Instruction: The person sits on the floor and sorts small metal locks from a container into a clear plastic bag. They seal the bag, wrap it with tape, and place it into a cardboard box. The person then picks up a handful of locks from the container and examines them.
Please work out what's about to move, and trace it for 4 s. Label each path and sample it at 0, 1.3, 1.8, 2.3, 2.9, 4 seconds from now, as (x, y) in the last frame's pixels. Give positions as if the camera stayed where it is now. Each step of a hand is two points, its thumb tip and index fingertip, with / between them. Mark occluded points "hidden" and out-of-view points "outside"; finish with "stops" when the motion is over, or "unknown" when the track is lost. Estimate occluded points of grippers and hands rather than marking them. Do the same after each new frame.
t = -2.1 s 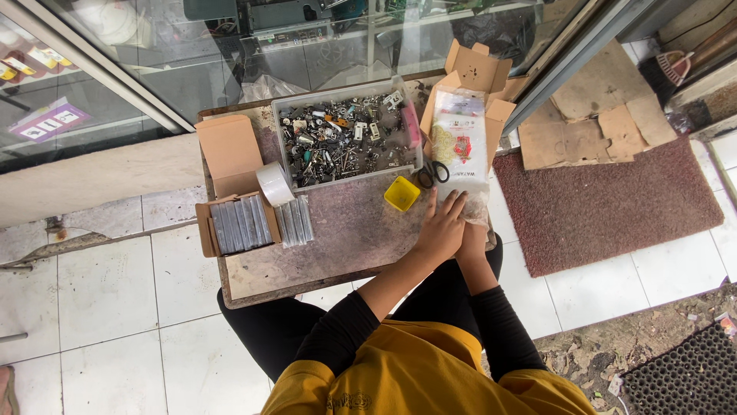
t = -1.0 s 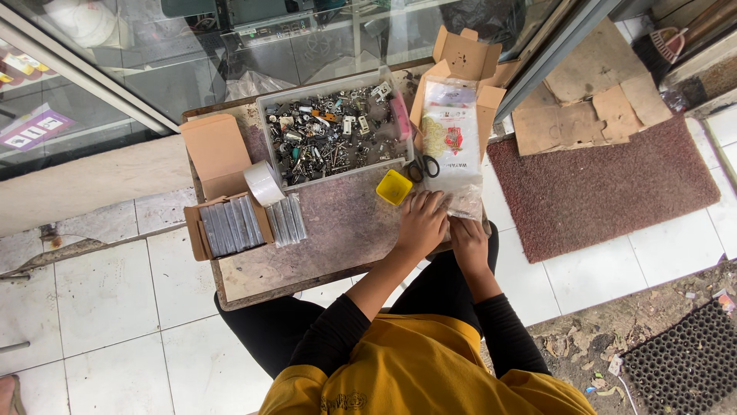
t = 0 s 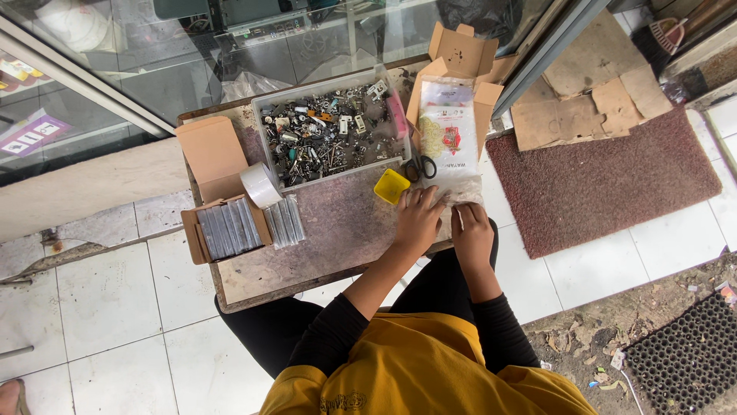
small clear plastic bag: (463, 198) (462, 196) (461, 194) (457, 191) (458, 218) (343, 227)
left hand: (436, 215)/(444, 202) (447, 211)/(442, 198) (461, 205)/(452, 208) (456, 205)/(449, 205) (438, 213)/(446, 202) (350, 249)/(349, 229)
right hand: (457, 209)/(456, 207) (462, 210)/(465, 209) (460, 209)/(461, 210) (456, 205)/(460, 211) (453, 244)/(456, 240) (338, 199)/(334, 196)

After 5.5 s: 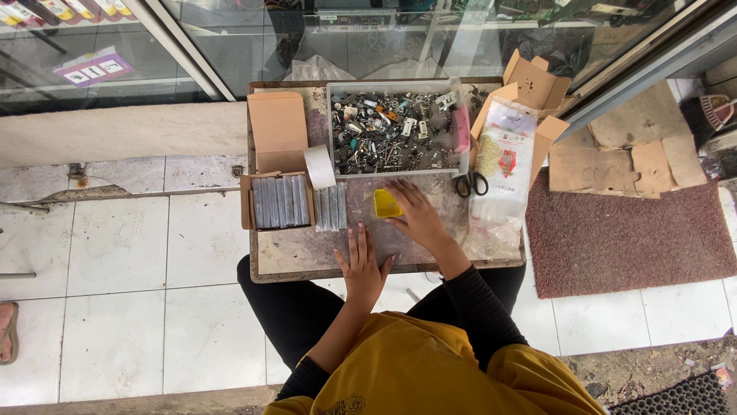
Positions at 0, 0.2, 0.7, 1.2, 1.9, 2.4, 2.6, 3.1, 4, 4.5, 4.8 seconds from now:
left hand: (394, 256)/(368, 229) (392, 265)/(368, 237) (375, 270)/(361, 246) (373, 277)/(364, 253) (387, 294)/(368, 252) stops
right hand: (386, 217)/(383, 184) (409, 171)/(407, 152) (402, 165)/(393, 161) (425, 167)/(423, 164) (445, 151)/(447, 144) (440, 141)/(447, 130) (419, 163)/(415, 155) (398, 171)/(394, 167) (432, 131)/(433, 124) (437, 117)/(427, 107) (428, 128)/(429, 127)

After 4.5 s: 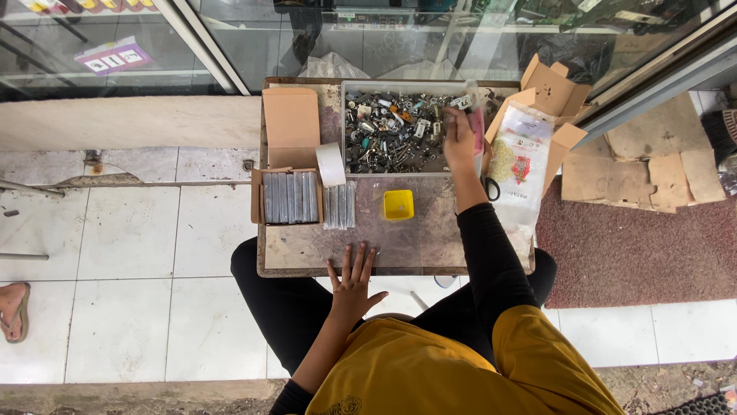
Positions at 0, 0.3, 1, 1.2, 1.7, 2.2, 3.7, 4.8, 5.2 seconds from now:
left hand: (386, 294)/(373, 251) (386, 296)/(373, 250) (361, 239)/(371, 253) (410, 265)/(394, 264) (405, 263)/(390, 267) (404, 260)/(390, 266) (402, 149)/(400, 160) (386, 205)/(384, 208) (390, 187)/(390, 186)
right hand: (451, 119)/(441, 108) (441, 131)/(442, 129) (426, 139)/(430, 124) (424, 136)/(430, 114) (368, 142)/(357, 111) (442, 116)/(444, 107) (433, 145)/(431, 126) (457, 151)/(455, 149) (430, 140)/(432, 133)

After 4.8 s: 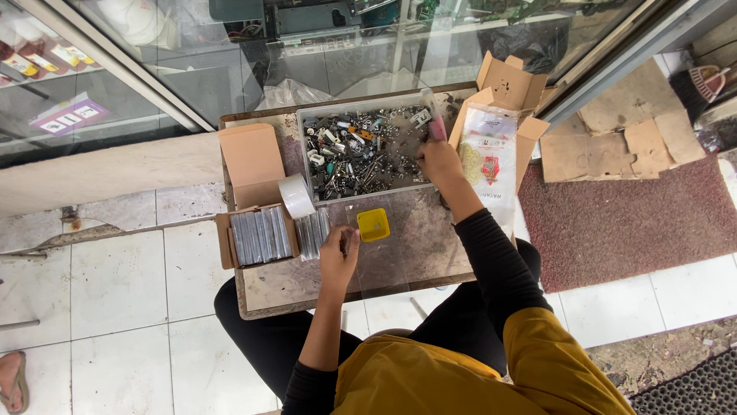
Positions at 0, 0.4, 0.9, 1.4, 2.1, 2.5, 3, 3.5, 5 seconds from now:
left hand: (354, 230)/(354, 232) (354, 212)/(355, 211) (386, 182)/(386, 151) (387, 170)/(378, 173) (355, 156)/(350, 157) (331, 155)/(328, 154) (329, 167)/(325, 155) (332, 192)/(334, 184) (335, 292)/(343, 289)
right hand: (422, 161)/(419, 158) (390, 156)/(391, 149) (400, 148)/(396, 146) (404, 170)/(403, 158) (400, 169)/(403, 165) (394, 173)/(378, 153) (419, 123)/(414, 117) (394, 171)/(389, 163) (408, 149)/(403, 150)

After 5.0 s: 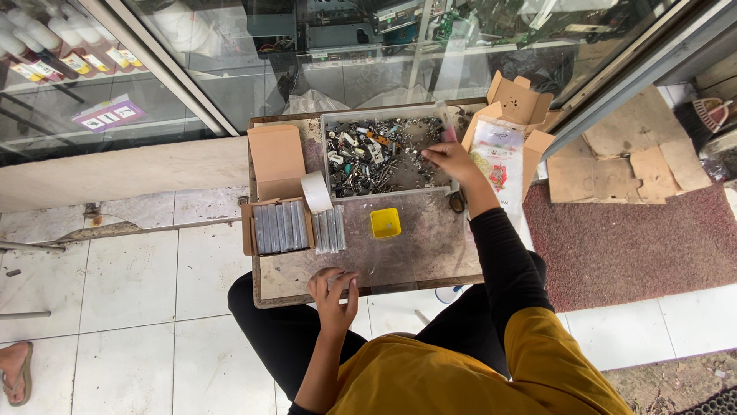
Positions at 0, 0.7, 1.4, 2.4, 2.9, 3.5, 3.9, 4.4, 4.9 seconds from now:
clump of small metal parts: hidden hidden hidden (441, 147) (374, 236) (360, 266) (362, 271) (369, 268) (369, 268)
left hand: (350, 279)/(358, 276) (346, 282)/(352, 278) (352, 286)/(356, 282) (360, 290)/(366, 285) (386, 254)/(368, 230) (369, 271)/(365, 251) (365, 274)/(369, 263) (374, 272)/(375, 258) (374, 274)/(369, 261)
right hand: (423, 153)/(418, 154) (428, 168)/(432, 166) (425, 142)/(428, 143) (437, 139)/(440, 139) (383, 241)/(381, 240) (377, 255)/(371, 245) (376, 269)/(374, 265) (387, 263)/(386, 258) (382, 254)/(378, 249)

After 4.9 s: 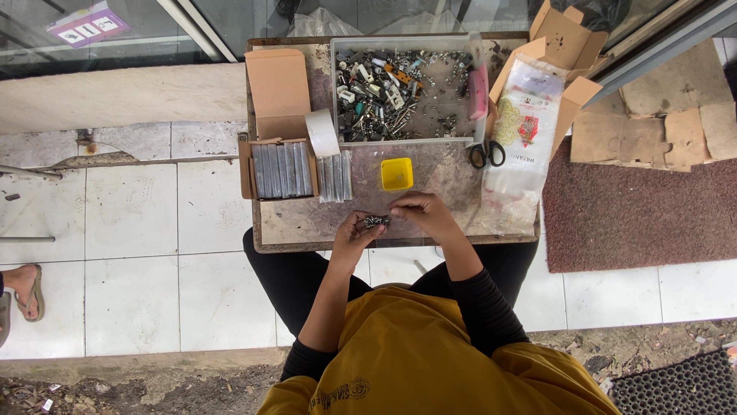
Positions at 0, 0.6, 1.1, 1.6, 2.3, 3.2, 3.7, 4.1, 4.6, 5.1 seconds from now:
left hand: (381, 227)/(376, 214) (373, 224)/(366, 203) (371, 220)/(371, 209) (367, 217)/(368, 207) (368, 218)/(369, 203) (368, 224)/(373, 217) (363, 218)/(365, 209) (377, 223)/(373, 207) stops
right hand: (391, 207)/(387, 202) (375, 215)/(373, 208) (377, 214)/(376, 204) (388, 185)/(388, 168) (380, 203)/(381, 199) (388, 207)/(384, 207) (397, 177)/(396, 166) (376, 207)/(377, 204) (384, 197)/(388, 205) (392, 181)/(394, 161)

